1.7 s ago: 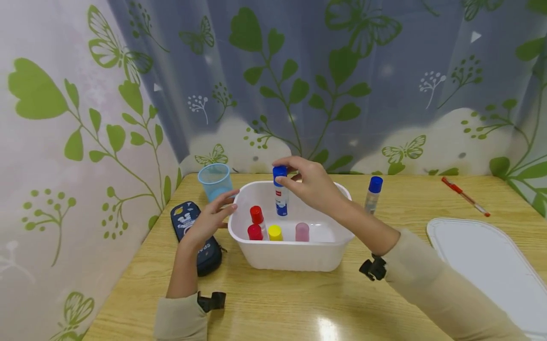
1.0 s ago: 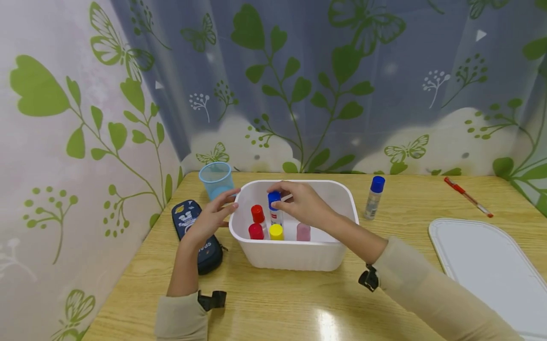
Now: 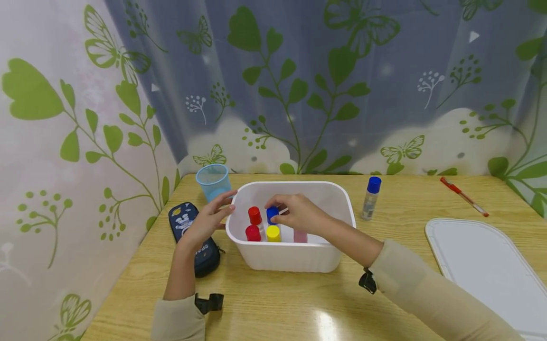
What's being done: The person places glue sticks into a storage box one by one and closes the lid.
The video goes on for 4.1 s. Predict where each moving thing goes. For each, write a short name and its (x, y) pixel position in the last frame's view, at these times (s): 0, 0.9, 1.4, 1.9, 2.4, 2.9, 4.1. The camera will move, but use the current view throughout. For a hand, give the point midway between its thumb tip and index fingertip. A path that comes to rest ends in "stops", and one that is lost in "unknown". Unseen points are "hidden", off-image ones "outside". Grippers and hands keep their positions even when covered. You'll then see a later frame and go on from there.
clear glue bottle with blue cap: (371, 198) (371, 198) (371, 198) (372, 198) (371, 198) (374, 188) (328, 166)
right hand: (269, 213) (277, 193) (348, 162) (370, 178) (366, 181) (369, 171) (324, 145)

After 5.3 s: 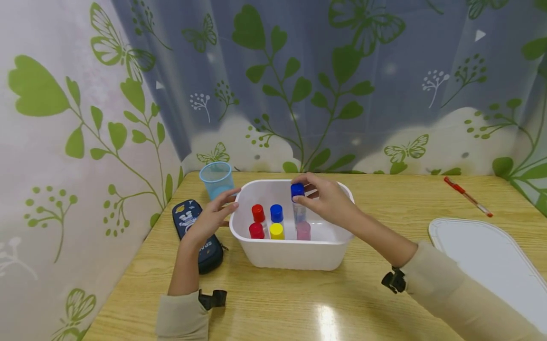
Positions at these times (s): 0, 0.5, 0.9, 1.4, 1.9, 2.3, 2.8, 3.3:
clear glue bottle with blue cap: (298, 204) (297, 212) (296, 217) (297, 215) stops
right hand: (292, 191) (290, 202) (291, 209) (292, 208) (293, 208) (293, 207) (293, 204) (326, 187)

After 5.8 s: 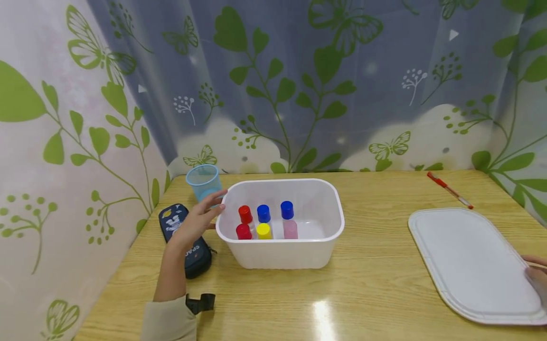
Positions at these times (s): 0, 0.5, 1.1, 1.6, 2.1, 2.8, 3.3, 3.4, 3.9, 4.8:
white plastic box lid: hidden hidden (459, 241) (440, 201) (402, 162) (327, 158) (305, 176) (302, 178) (287, 182) (277, 198)
left hand: (229, 197) (229, 197) (229, 197) (229, 197) (229, 196) (232, 165) (247, 173) (244, 175) (229, 183) (222, 197)

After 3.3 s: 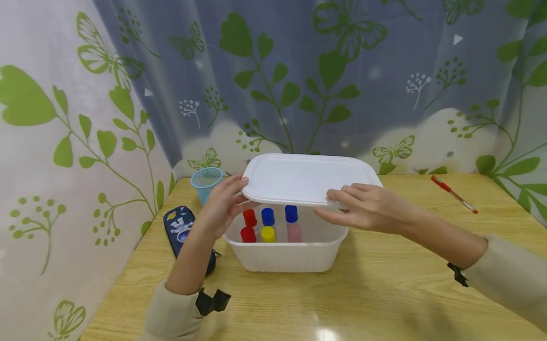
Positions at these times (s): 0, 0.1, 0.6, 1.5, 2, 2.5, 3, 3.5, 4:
white plastic box lid: (309, 180) (307, 182) (291, 186) (281, 201) (282, 208) (284, 211) (285, 211) (283, 211) hidden
left hand: (251, 176) (248, 178) (233, 186) (226, 199) (229, 208) stops
right hand: (326, 202) (324, 203) (320, 203) (332, 190) (332, 196) (335, 200) stops

